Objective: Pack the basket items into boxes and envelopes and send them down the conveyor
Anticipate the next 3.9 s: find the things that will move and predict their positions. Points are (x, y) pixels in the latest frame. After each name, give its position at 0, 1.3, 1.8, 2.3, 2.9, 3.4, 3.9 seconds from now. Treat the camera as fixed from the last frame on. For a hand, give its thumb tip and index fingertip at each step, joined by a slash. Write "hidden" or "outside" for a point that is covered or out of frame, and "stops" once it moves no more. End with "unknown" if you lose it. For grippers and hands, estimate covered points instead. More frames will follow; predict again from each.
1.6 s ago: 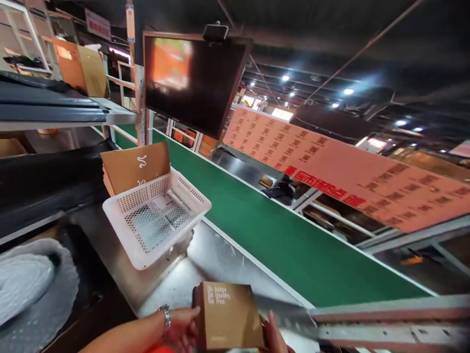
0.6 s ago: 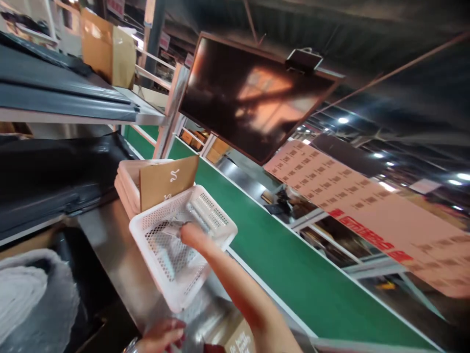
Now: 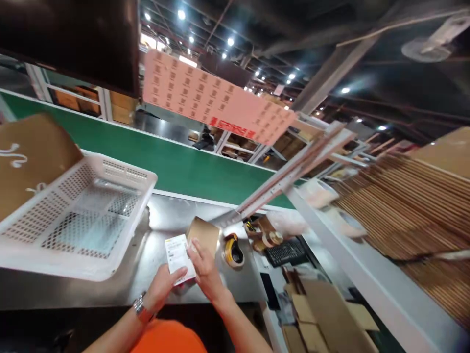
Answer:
white shipping label: (179, 258) (249, 352) outside outside (238, 318) (203, 244) (200, 241)
left hand: (189, 266)/(189, 266) outside outside outside (246, 351)/(249, 347) (202, 260)/(205, 262) (207, 268)/(207, 254)
right hand: (191, 262)/(187, 251) outside unknown

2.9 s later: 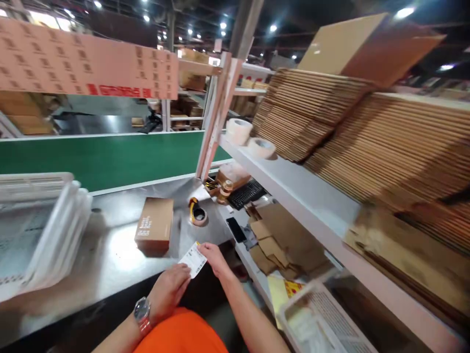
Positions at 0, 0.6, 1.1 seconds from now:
white shipping label: (193, 260) (154, 217) (156, 215)
left hand: (188, 279)/(193, 276) (155, 232)/(160, 232) (166, 236)/(165, 225)
right hand: (195, 244)/(197, 252) (157, 206)/(159, 207) (160, 200)/(159, 197)

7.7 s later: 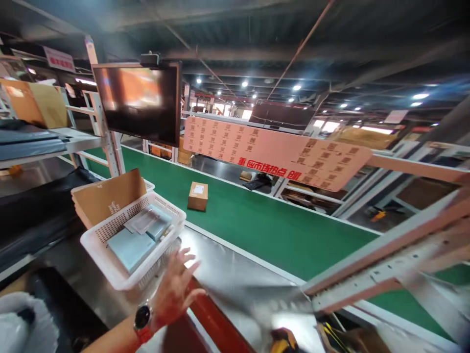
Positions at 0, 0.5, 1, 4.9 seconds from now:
brown cardboard carton: hidden (206, 329) (232, 322) outside
yellow tape dispenser: (283, 342) hidden hidden (228, 340)
left hand: (200, 286)/(197, 266) (195, 278)/(182, 263) (211, 305)/(202, 264) (212, 298)/(208, 311)

